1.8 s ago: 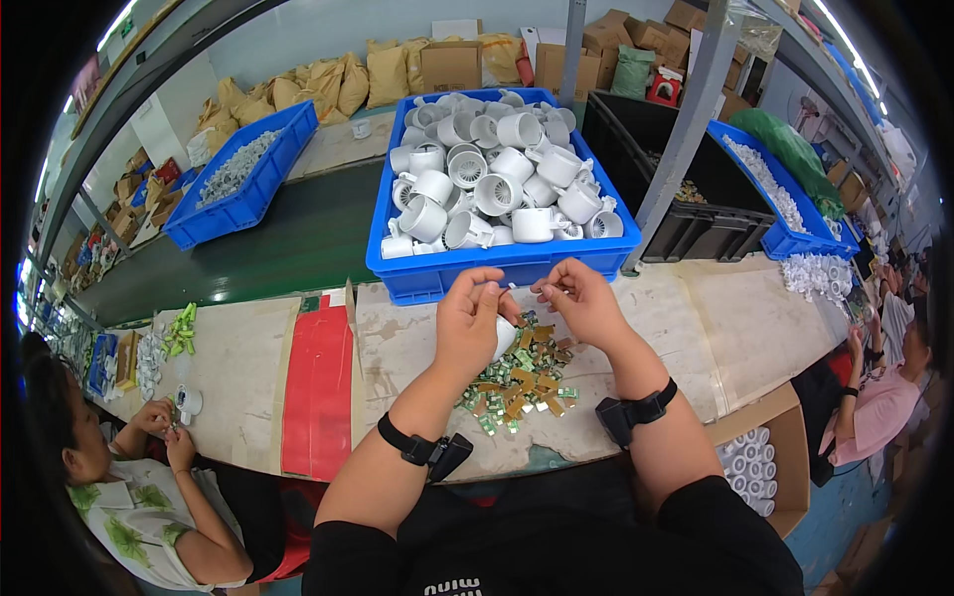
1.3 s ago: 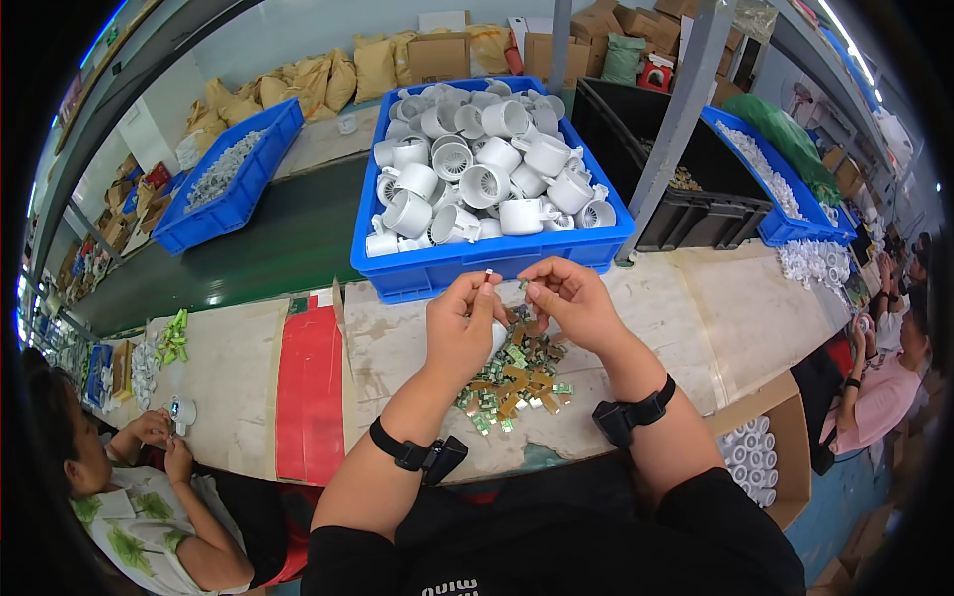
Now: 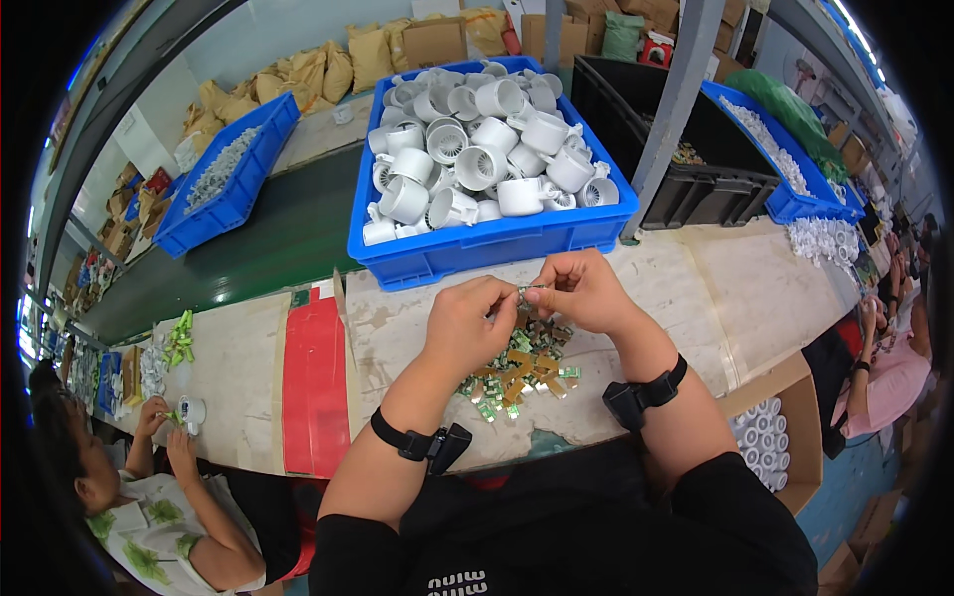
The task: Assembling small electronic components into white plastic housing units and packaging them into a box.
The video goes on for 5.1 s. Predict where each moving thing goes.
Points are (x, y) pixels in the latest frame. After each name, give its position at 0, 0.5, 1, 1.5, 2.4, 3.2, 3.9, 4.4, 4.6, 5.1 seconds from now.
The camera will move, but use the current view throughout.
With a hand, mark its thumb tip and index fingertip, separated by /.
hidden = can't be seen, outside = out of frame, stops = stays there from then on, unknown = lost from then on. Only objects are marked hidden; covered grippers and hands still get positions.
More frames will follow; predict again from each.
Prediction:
small green circuit board: (523, 294) (490, 308) (376, 330) (287, 347) (287, 347) (287, 347) hidden hidden hidden hidden
white plastic housing: hidden hidden hidden (460, 213) (496, 284) (478, 274) (467, 287) (471, 282) (467, 284) (503, 295)
white plastic housing with wires: hidden hidden hidden hidden hidden hidden hidden (819, 304) (819, 304) (728, 309)
left hand: (514, 296)/(513, 295) (468, 307)/(461, 307) (294, 329)/(270, 315) (476, 240)/(465, 217) (525, 311)/(471, 256) (514, 297)/(446, 256) (501, 286)/(460, 254) (500, 282)/(468, 254) (498, 284)/(469, 259) (535, 302)/(506, 266)
right hand: (524, 294)/(537, 297) (502, 304)/(509, 302) (493, 322)/(486, 309) (511, 296)/(515, 291) (504, 313)/(499, 287) (503, 309)/(501, 289) (503, 306)/(506, 302) (506, 307)/(507, 302) (566, 264)/(563, 245) (778, 286)/(793, 268)

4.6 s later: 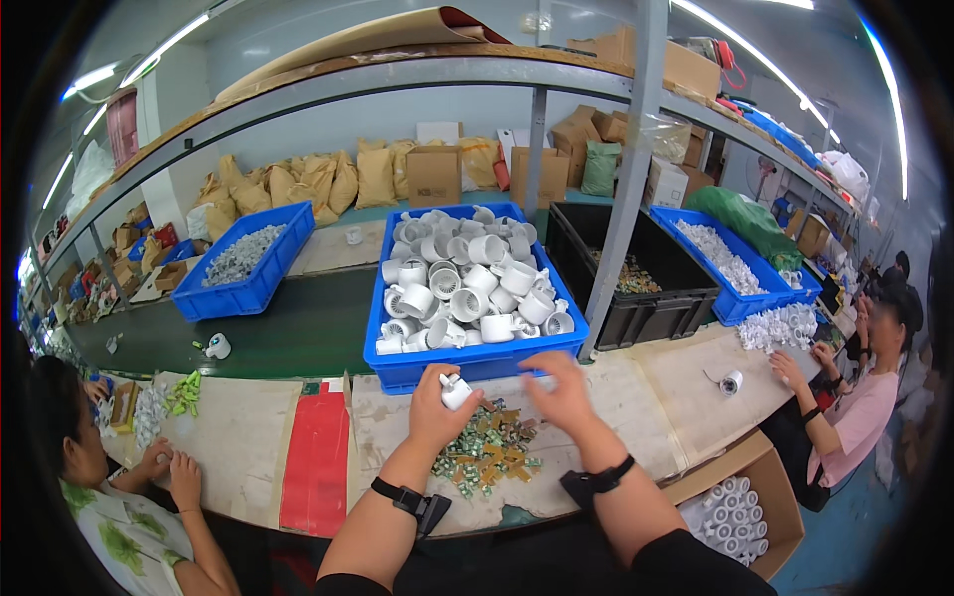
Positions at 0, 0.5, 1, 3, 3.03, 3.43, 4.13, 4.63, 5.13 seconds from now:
white plastic housing: (456, 392) (484, 401) hidden hidden hidden hidden hidden hidden hidden
white plastic housing with wires: (730, 383) (631, 392) (468, 392) (467, 409) (468, 411) (478, 417) (473, 411) (479, 422) (479, 425)
small green circuit board: hidden hidden hidden hidden hidden (510, 378) (500, 395) (501, 397) (507, 398)
left hand: (481, 393)/(459, 373) (509, 407)/(487, 379) (503, 399)/(488, 367) (452, 374)/(467, 383) (452, 374)/(468, 383) (482, 389)/(489, 392) (494, 404)/(493, 404) (493, 398)/(491, 402) (500, 402)/(503, 404)
right hand: (535, 380)/(533, 364) (733, 381)/(746, 363) (499, 398)/(500, 357) (519, 412)/(516, 405) (519, 409)/(516, 403) (514, 388)/(505, 366) (507, 395)/(509, 386) (505, 397)/(505, 397) (512, 398)/(519, 403)

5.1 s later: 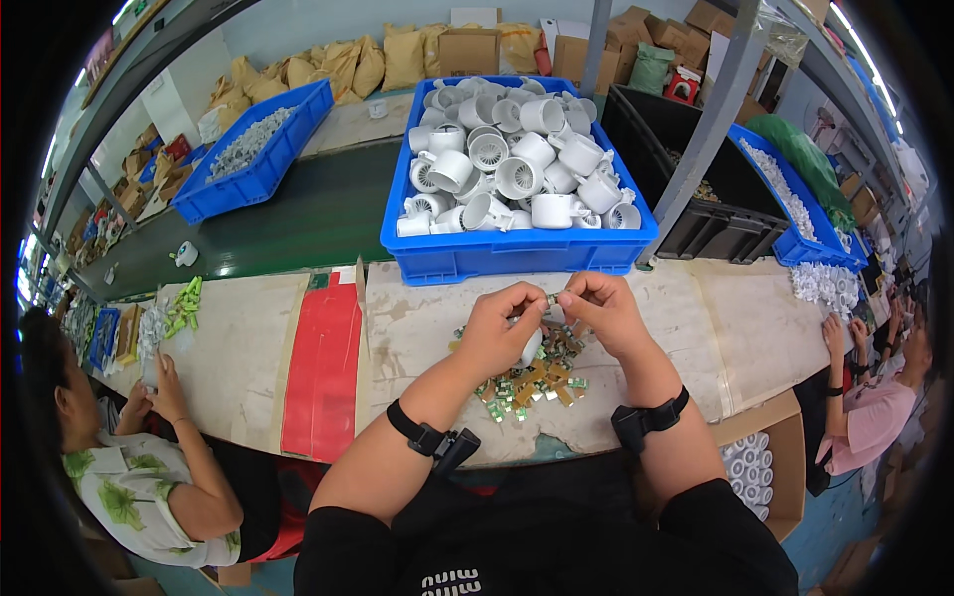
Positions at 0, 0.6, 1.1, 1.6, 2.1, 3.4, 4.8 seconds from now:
white plastic housing with wires: (529, 346) (531, 349) (533, 353) (523, 343) hidden (238, 362) (238, 362)
left hand: (542, 304)/(545, 307) (546, 319)/(539, 319) (540, 313)/(546, 312) (541, 320)/(540, 322) (523, 300)/(519, 299) (480, 535)/(471, 532) (544, 440)/(543, 440)
right hand: (558, 301)/(565, 307) (561, 315)/(569, 319) (562, 305)/(569, 312) (556, 314)/(564, 318) (567, 270)/(564, 258) (733, 375)/(738, 371) (669, 527)/(688, 519)

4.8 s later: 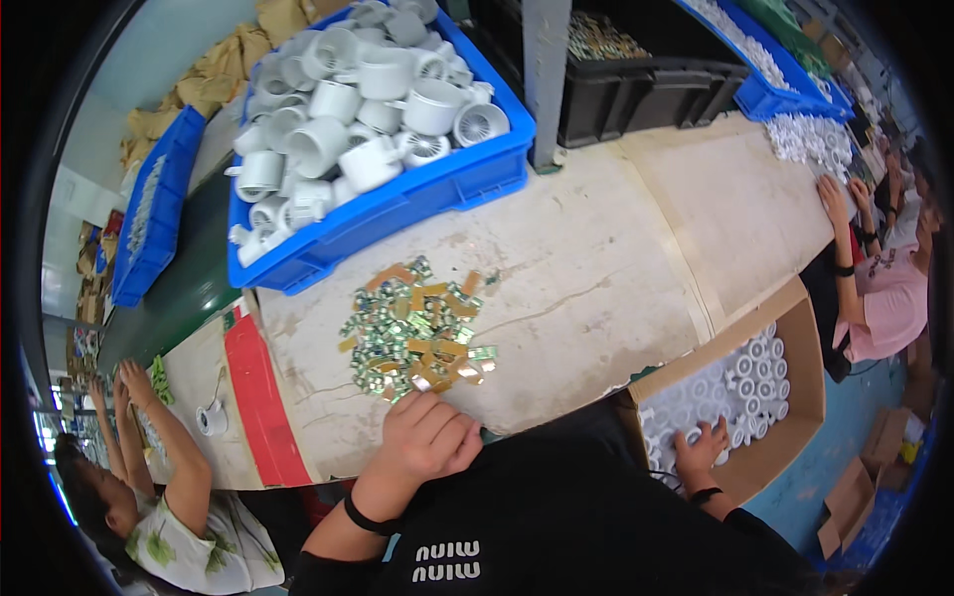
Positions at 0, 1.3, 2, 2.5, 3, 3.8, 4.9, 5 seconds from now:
pair of white plastic housings: hidden hidden hidden (529, 212) (372, 192) (253, 190) stops
left hand: (470, 421)/(464, 426) (551, 471)/(537, 454) (526, 436)/(506, 433) (509, 403)/(502, 398) (456, 385)/(450, 378) (452, 379)/(446, 369) (326, 283)/(321, 278) (327, 287)/(325, 283)
right hand: (680, 436)/(700, 424) (686, 379)/(714, 352) (707, 416)/(738, 401) (477, 296)/(517, 180) (273, 203)/(288, 125) (342, 74)/(297, 54) (587, 258)/(583, 242) (716, 295)/(735, 276)

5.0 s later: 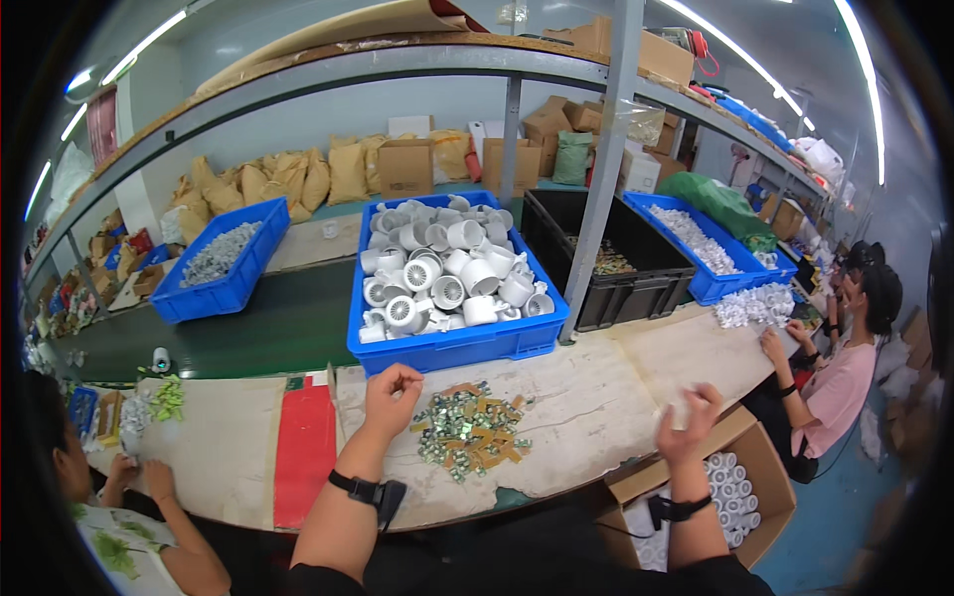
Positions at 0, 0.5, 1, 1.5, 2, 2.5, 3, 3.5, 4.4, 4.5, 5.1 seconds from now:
white plastic housing: hidden hidden hidden hidden (483, 395) (437, 371) (434, 368) (436, 369) (431, 374) (430, 375) (446, 384)
left hand: (419, 381)/(420, 378) (468, 410)/(469, 406) (475, 402)/(482, 395) (475, 403)/(480, 398) (491, 423)/(474, 359) (446, 387)/(428, 352) (444, 386)/(431, 355) (441, 383)/(429, 351) (446, 384)/(430, 356) (441, 387)/(425, 360) (448, 392)/(439, 371)
right hand: (676, 409)/(685, 389) (636, 576)/(639, 545) (724, 534)/(709, 514) (687, 529)/(694, 518) (496, 417)/(483, 377) (488, 370)/(497, 377) (480, 381)/(490, 387) (475, 384)/(486, 388) (471, 388)/(477, 387) (465, 389)/(470, 388) (465, 385)/(464, 379)

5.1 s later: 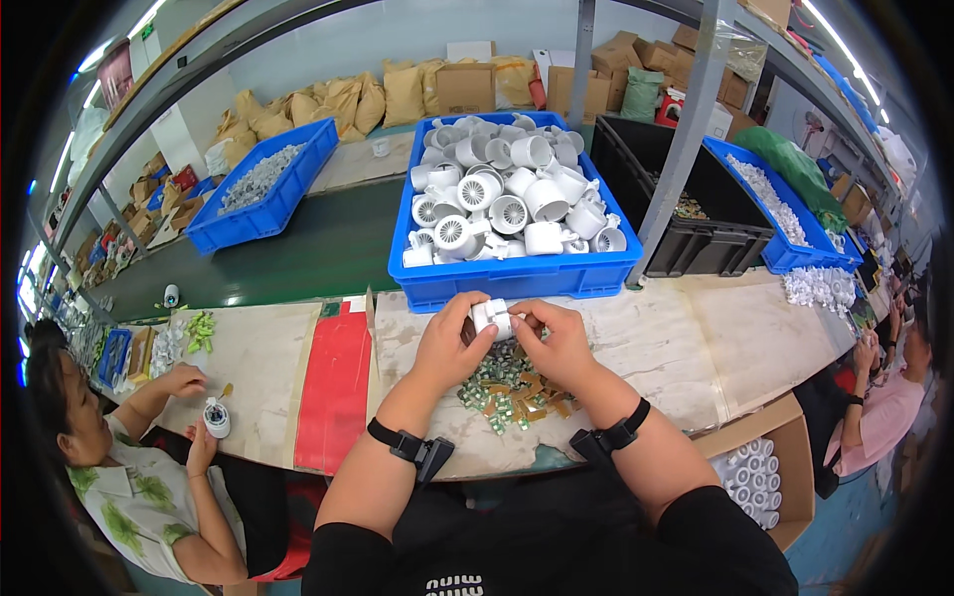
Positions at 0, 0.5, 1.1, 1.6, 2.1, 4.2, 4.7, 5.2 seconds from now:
left hand: (493, 328)/(486, 304) (491, 336)/(489, 304) (493, 336)/(489, 303) (498, 339)/(492, 305) (498, 338)/(492, 307) (500, 340)/(493, 311) (496, 326)/(472, 288) (503, 333)/(489, 299)
right hand: (514, 322)/(512, 315) (516, 323)/(515, 316) (516, 323)/(516, 319) (514, 327)/(516, 322) (512, 330)/(516, 328) (513, 334)/(516, 334) (514, 325)/(514, 316) (748, 293)/(776, 268)

